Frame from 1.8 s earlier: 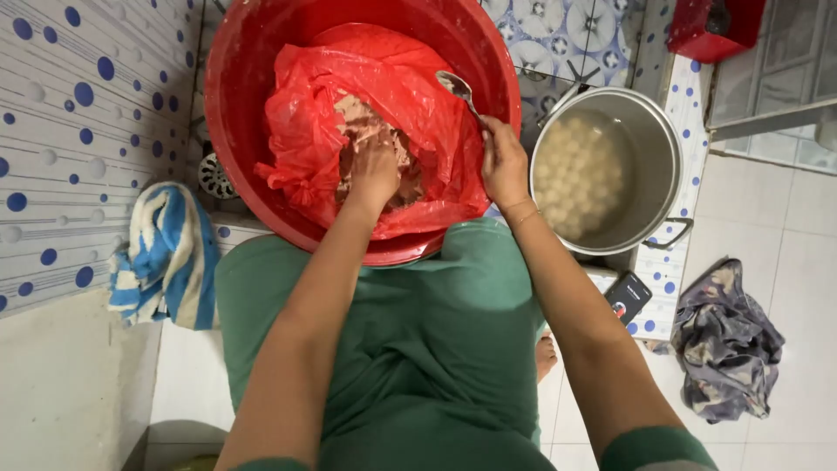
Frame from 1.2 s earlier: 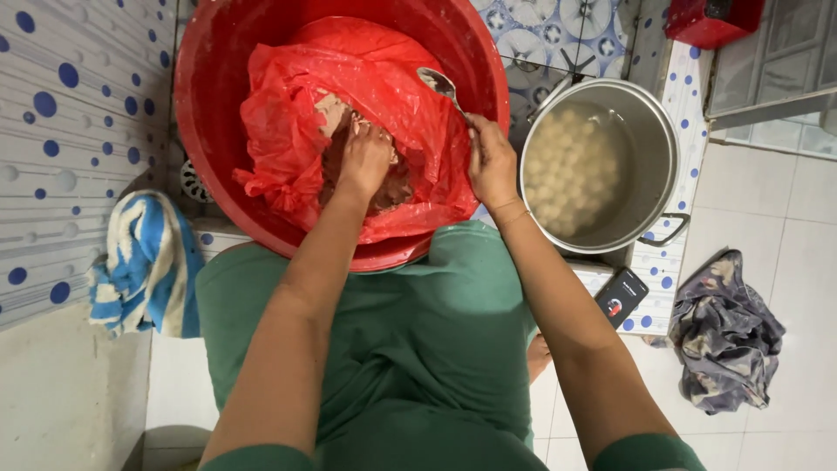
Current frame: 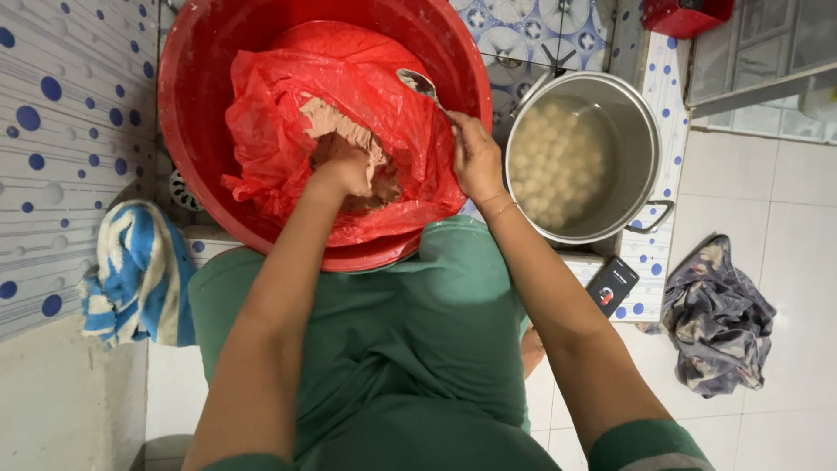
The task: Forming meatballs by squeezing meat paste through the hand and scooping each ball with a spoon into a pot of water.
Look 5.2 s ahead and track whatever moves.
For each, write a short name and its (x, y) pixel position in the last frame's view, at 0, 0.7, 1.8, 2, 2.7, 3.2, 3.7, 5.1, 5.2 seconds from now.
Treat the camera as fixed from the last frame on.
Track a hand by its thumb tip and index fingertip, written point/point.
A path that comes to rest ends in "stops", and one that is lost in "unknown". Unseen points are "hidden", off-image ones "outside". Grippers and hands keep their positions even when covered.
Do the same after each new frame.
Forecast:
left hand: (366, 194)/(361, 170) (363, 132)/(342, 120) (391, 145)/(366, 137) (312, 107)/(344, 160) (384, 147)/(363, 164) (389, 146)/(378, 137) (388, 150)/(367, 161) (389, 134)/(381, 148) (390, 145)/(384, 133)

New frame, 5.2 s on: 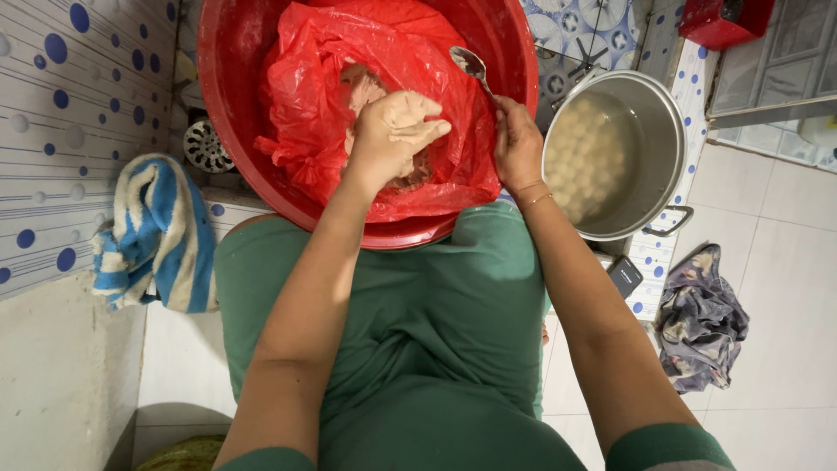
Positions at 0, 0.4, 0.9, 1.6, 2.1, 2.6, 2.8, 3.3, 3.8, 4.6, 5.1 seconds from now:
metal spoon: (477, 73) (477, 74) (478, 73) (478, 74) (476, 74) (462, 86) (452, 102) (425, 126) (445, 138) (592, 141) (512, 100)
handful of meat paste: (404, 120) (404, 125) (403, 129) (407, 125) (409, 124) (398, 139) (399, 140) (392, 141) stops
pale meatball: hidden hidden hidden hidden hidden (406, 117) (405, 118) (408, 117) (434, 127) hidden hidden
left hand: (439, 123)/(433, 108) (438, 130)/(422, 126) (424, 94)/(411, 142) (435, 123)/(418, 136) (449, 120)/(440, 119) (440, 135)/(425, 134) (438, 129)/(424, 139) (424, 127)/(415, 128) (404, 139)/(408, 134) (408, 145)/(411, 141) (411, 154)/(405, 136)
right hand: (500, 112)/(493, 98) (502, 114)/(493, 99) (501, 118)/(495, 100) (501, 112)/(493, 99) (500, 112)/(491, 98) (504, 128)/(490, 117) (493, 149)/(482, 134) (462, 163)/(449, 149) (481, 172)/(473, 165) (597, 179)/(596, 169) (535, 144)/(528, 129)

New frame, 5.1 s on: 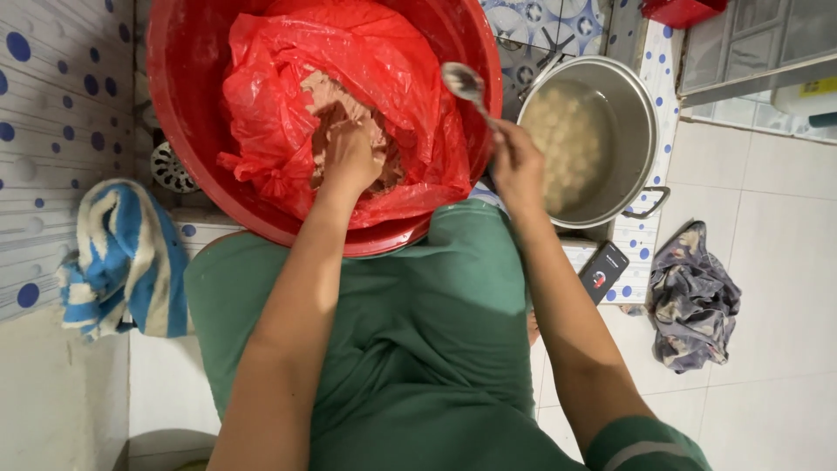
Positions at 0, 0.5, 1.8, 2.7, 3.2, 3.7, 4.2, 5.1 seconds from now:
metal spoon: (472, 94) (429, 87) (434, 74) stops
handful of meat paste: (358, 144) (347, 156) (359, 145) (369, 155) stops
left hand: (381, 156)/(373, 138) (361, 152)/(355, 149) (371, 127)/(356, 127) (389, 145)/(385, 136) (398, 151)/(380, 153) (398, 133)/(392, 141) (404, 153)/(390, 154) (407, 155)/(396, 135)
right hand: (500, 137)/(491, 122) (461, 122)/(449, 106) (466, 114)/(453, 94) stops

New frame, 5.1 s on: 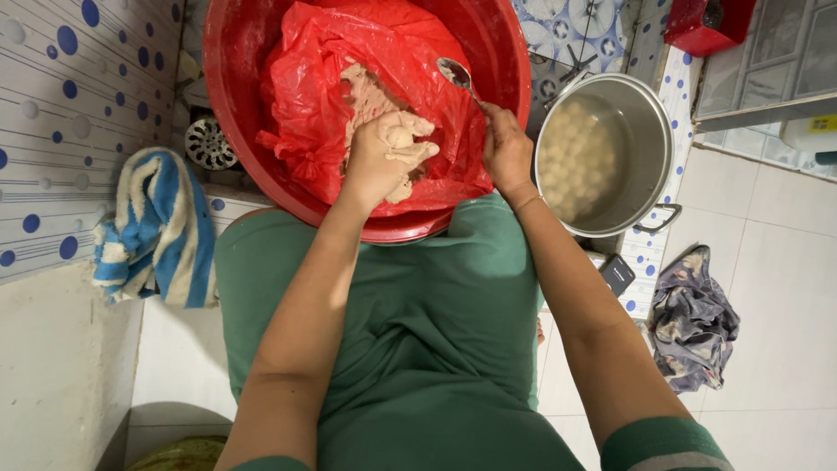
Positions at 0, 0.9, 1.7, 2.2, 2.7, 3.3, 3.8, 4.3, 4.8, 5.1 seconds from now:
metal spoon: (463, 81) (463, 82) (482, 75) (441, 106) (421, 122) (435, 145) (577, 151) (601, 133) (460, 143) (449, 159)
handful of meat paste: (400, 150) (402, 141) (398, 139) (397, 140) (393, 139) (385, 137) (390, 130) (385, 137) (432, 134) (426, 140)
pale meatball: hidden hidden hidden (401, 117) (399, 113) (421, 133) (570, 139) hidden hidden hidden
left hand: (433, 152)/(423, 131) (440, 137)/(429, 117) (435, 120)/(424, 129) (445, 138)/(422, 134) (421, 126)/(413, 122) (412, 134)/(409, 131) (409, 134)/(405, 123) (405, 142)/(400, 142) (438, 76)/(404, 88) (437, 88)/(425, 83)
right hand: (490, 120)/(480, 104) (490, 121)/(480, 104) (509, 119)/(495, 104) (480, 147)/(471, 136) (454, 154)/(444, 143) (471, 172)/(461, 165) (590, 177)/(584, 174) (601, 175)/(600, 160) (495, 178)/(479, 166) (484, 189)/(468, 181)

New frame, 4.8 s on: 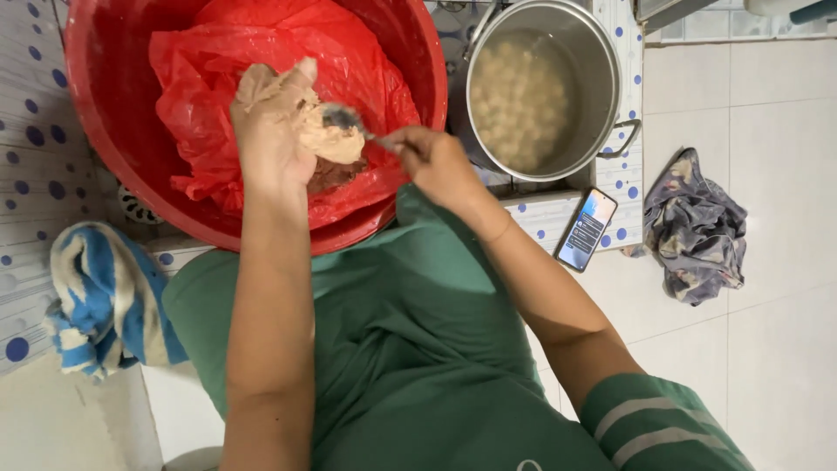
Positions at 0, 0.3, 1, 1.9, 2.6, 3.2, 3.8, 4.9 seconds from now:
metal spoon: (358, 130) (352, 151) (370, 119) (362, 107) stops
handful of meat paste: (322, 131) (317, 139) (288, 140) (295, 144) (302, 149) (292, 146) stops
left hand: (301, 71)/(269, 94) (305, 83)/(290, 83) (280, 98)/(277, 103) (273, 107)/(311, 128) (324, 132)/(302, 147) (326, 133)/(313, 121) (320, 129)/(278, 157) (327, 136)/(280, 154)
right hand: (406, 154)/(387, 146) (399, 169)/(381, 166) (408, 150)/(395, 140) (402, 140)/(389, 130) stops

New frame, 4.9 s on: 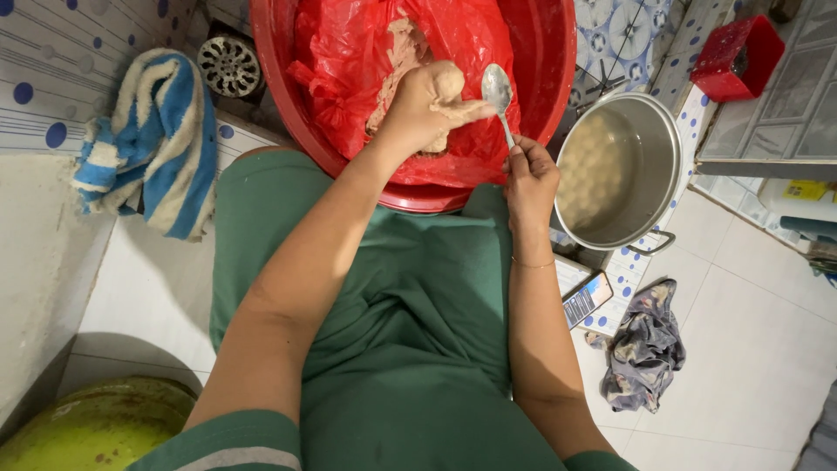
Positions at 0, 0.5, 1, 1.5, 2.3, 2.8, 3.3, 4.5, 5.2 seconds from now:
metal spoon: (501, 106) (514, 99) (500, 86) (470, 106) (549, 135) (633, 198) (634, 178) (524, 295) (664, 320)
handful of meat paste: (442, 99) (442, 105) (437, 112) (431, 115) (431, 107) (435, 107) (435, 104) (478, 194) (506, 259)
pale meatball: hidden hidden (449, 85) (448, 87) (543, 117) (630, 185) hidden hidden hidden
left hand: (478, 112)/(435, 103) (477, 116)/(477, 94) (469, 111)/(437, 109) (456, 111)/(454, 105) (445, 110)/(444, 114) (449, 118)/(453, 113) (455, 111)/(455, 106) (516, 199)/(528, 184) (582, 237)/(536, 242)
right hand: (518, 148)/(509, 137) (523, 152)/(518, 137) (523, 149)/(519, 128) (494, 159)/(488, 138) (567, 180)/(559, 171) (634, 224)/(633, 217) (628, 206)/(628, 197) (548, 336)/(535, 313) (661, 359)/(658, 342)

